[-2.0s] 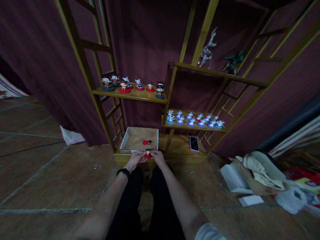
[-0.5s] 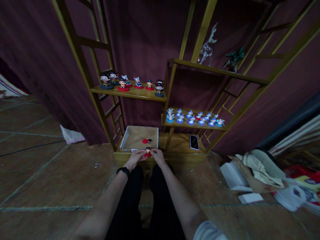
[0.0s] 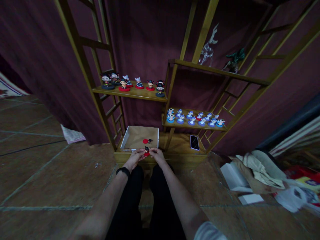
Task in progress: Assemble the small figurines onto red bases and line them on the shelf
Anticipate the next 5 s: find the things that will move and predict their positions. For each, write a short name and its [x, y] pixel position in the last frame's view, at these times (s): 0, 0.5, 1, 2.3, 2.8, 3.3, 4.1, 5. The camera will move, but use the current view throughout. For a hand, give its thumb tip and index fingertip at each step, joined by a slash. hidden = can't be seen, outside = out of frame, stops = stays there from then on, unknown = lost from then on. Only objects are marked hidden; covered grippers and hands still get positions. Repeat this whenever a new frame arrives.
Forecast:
left hand: [146, 152]/[145, 151] [145, 153]/[144, 152] [146, 152]/[146, 150] [148, 153]/[148, 149] [148, 155]/[150, 151] [148, 155]/[152, 151] [146, 155]/[150, 151] [148, 153]/[147, 151]

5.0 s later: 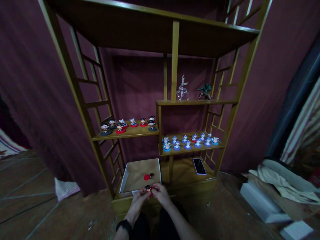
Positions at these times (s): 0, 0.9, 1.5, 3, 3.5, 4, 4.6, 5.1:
black-haired figurine on red base: [149, 190] [139, 124] [142, 126] hidden hidden hidden [143, 127] [142, 127]
left hand: [152, 192]/[150, 190] [142, 127]/[138, 127] [147, 131]/[140, 124] unknown
right hand: [151, 189]/[151, 188] [153, 190]/[152, 191] [153, 190]/[152, 191] [157, 188]/[155, 188] [157, 188]/[156, 188] [157, 188]/[155, 188] [155, 188]/[154, 189] [158, 188]/[156, 189]

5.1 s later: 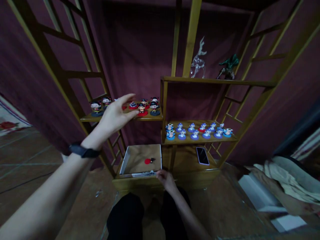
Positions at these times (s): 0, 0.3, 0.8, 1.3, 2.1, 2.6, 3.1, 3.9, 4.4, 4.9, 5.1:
small black-haired figurine: [153, 160] [153, 160] [153, 160] [153, 161] [153, 155] stops
round red base: [147, 161] [147, 161] [147, 161] hidden hidden [145, 155] [145, 154] stops
left hand: [139, 116]/[135, 100] [139, 155]/[139, 153] [144, 163]/[147, 158] [146, 163]/[150, 159] [146, 161]/[150, 158] [147, 158]/[147, 154] [145, 154]/[145, 152] [145, 152]/[146, 153] [147, 153]/[148, 153] stops
right hand: [158, 176]/[156, 177] [158, 169]/[155, 167] [153, 164]/[149, 159] [153, 163]/[152, 160] [152, 152]/[152, 152] [151, 154]/[151, 153] stops

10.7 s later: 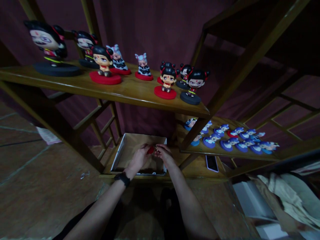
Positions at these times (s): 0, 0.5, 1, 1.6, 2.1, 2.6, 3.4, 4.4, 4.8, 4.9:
left hand: [150, 155]/[154, 149] [148, 157]/[154, 153] [149, 159]/[155, 155] [152, 152]/[149, 151] [147, 148]/[150, 147] [146, 146]/[148, 145] [146, 145]/[148, 145] [147, 147]/[148, 145] [150, 151]/[150, 143] [151, 152]/[151, 143]

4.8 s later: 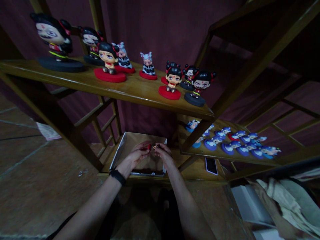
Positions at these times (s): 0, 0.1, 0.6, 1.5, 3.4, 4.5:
left hand: [150, 151]/[150, 143] [151, 153]/[151, 143] [151, 152]/[151, 145] [148, 154]/[152, 149] unknown

